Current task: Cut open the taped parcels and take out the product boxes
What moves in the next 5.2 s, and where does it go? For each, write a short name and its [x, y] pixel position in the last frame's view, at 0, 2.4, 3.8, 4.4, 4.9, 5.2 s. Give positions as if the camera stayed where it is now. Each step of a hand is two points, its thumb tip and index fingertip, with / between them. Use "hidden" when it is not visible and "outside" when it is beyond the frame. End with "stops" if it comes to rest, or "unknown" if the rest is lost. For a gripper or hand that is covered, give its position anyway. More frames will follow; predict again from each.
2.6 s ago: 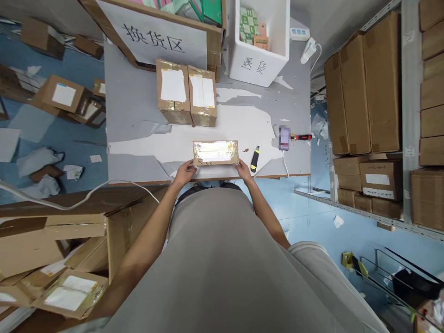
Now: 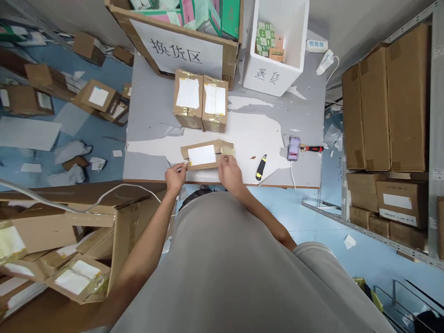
small taped cardboard parcel with white labels: [207, 154] [218, 155] [222, 154] [215, 155] [205, 156] [215, 161]
yellow and black utility knife: [261, 167] [257, 154] [248, 155] [241, 159] [236, 162] [246, 163]
left hand: [185, 165]/[187, 165] [201, 158]/[200, 153] [205, 159]/[207, 152] [197, 160]/[197, 153] [187, 158]/[183, 156] [196, 164]/[193, 159]
right hand: [217, 164]/[215, 155] [254, 161]/[253, 155] [244, 155]/[246, 157] unknown

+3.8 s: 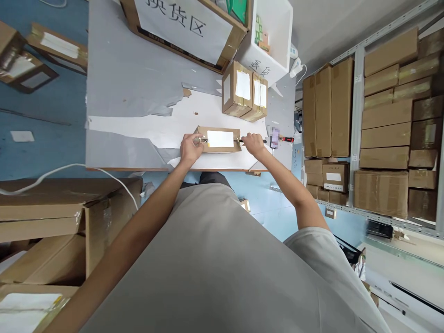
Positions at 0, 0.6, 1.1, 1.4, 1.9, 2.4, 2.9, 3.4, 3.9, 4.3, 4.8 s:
small taped cardboard parcel with white labels: [219, 140] [211, 140] [201, 141] [210, 146] [216, 146] [212, 147] [212, 146] [214, 146] [214, 147] [216, 146] [221, 146]
yellow and black utility knife: [248, 141] [244, 143] [241, 145] [247, 147] [253, 150] [247, 149] [246, 146] [247, 147] [248, 151] [254, 156] [265, 155]
left hand: [202, 144]/[203, 136] [193, 144]/[191, 137] [181, 142]/[175, 140] [193, 149]/[188, 143] [234, 149]/[233, 142] [233, 151]/[233, 141] [234, 150]/[234, 141] [236, 151]/[235, 140] [234, 151]/[234, 142] [238, 151]/[232, 147] [229, 145]/[227, 147]

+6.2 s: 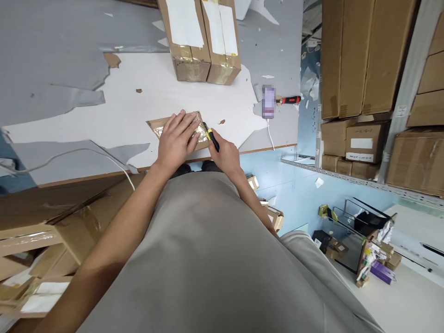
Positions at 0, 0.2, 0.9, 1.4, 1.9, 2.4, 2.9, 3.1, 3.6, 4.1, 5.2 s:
small taped cardboard parcel with white labels: [178, 132] [178, 131] [181, 132] [164, 141] [164, 142] [193, 133] [194, 133] [194, 132] [196, 135] [198, 135] [221, 121]
yellow and black utility knife: [212, 137] [211, 139] [211, 143] [220, 138] [206, 136] [222, 128] [188, 134] [184, 134] [224, 131] [245, 128] [246, 112]
left hand: [201, 133]/[202, 121] [201, 134]/[205, 119] [201, 133]/[207, 121] [174, 144]/[178, 131] [157, 152]/[141, 138] [174, 142]/[164, 127] [175, 142]/[172, 132] [176, 141]/[174, 132] [178, 142]/[177, 132] [176, 142]/[173, 133] [204, 138]/[198, 132]
right hand: [211, 141]/[209, 128] [211, 143]/[211, 129] [213, 149]/[213, 141] [217, 131]/[214, 130] [201, 129]/[198, 129] [222, 131]/[218, 121] [190, 135]/[185, 135] [189, 133]/[184, 134] [219, 132]/[214, 131] [242, 132]/[235, 131] [248, 114]/[241, 112]

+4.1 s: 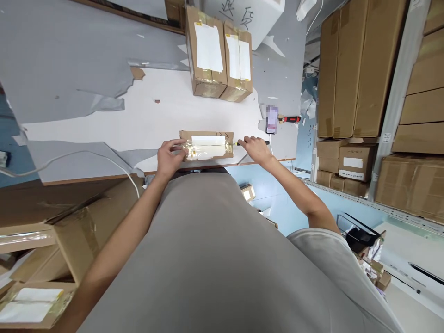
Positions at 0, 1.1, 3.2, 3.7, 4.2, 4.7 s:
small taped cardboard parcel with white labels: [207, 145] [230, 134] [232, 137] [235, 140] [237, 140] [232, 141]
yellow and black utility knife: [250, 142] [253, 129] hidden hidden [227, 156] [252, 138]
left hand: [186, 150]/[184, 142] [212, 148]/[206, 142] [217, 131]/[215, 131] [217, 134]/[217, 135] [218, 135]/[217, 138] [222, 152]/[216, 132]
right hand: [248, 146]/[241, 144] [256, 131]/[249, 128] unknown

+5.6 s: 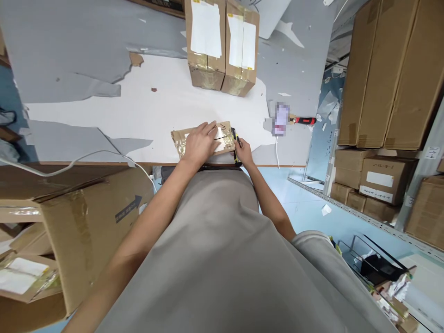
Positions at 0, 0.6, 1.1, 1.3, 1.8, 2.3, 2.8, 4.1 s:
yellow and black utility knife: [237, 146] [240, 148] [237, 151] [239, 151] [239, 151] [236, 154] [244, 150] [232, 141]
left hand: [218, 142]/[221, 128] [227, 131]/[228, 128] [221, 127]/[222, 127] [226, 130]/[226, 121] [228, 148]/[227, 143] [226, 147]/[228, 141] [220, 146]/[223, 148] [199, 128]/[180, 115]
right hand: [231, 134]/[230, 141] [235, 140]/[233, 141] [232, 142]/[231, 143] [234, 140]/[232, 142] [235, 139]/[232, 141] [232, 143]/[231, 145] [244, 136]/[243, 142] [230, 143]/[227, 138]

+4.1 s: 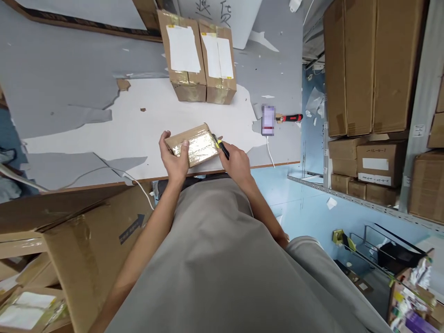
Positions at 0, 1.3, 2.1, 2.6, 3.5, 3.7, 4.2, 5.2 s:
small taped cardboard parcel with white labels: [192, 147] [195, 148] [181, 154] [199, 147] [196, 148] [195, 144] [196, 143] [200, 157]
yellow and black utility knife: [221, 146] hidden [216, 152] [239, 150] [227, 141] stops
left hand: [188, 139]/[169, 130] [186, 139]/[174, 136] [150, 151]/[143, 148] [170, 146]/[168, 149] [164, 148]/[166, 153] [152, 145]/[163, 160] unknown
right hand: [220, 149]/[217, 145] [225, 168]/[228, 167] [213, 141]/[211, 143] [237, 140]/[235, 143] [205, 145]/[207, 130] [203, 137]/[207, 127] [210, 138]/[208, 128] [212, 146]/[211, 142]

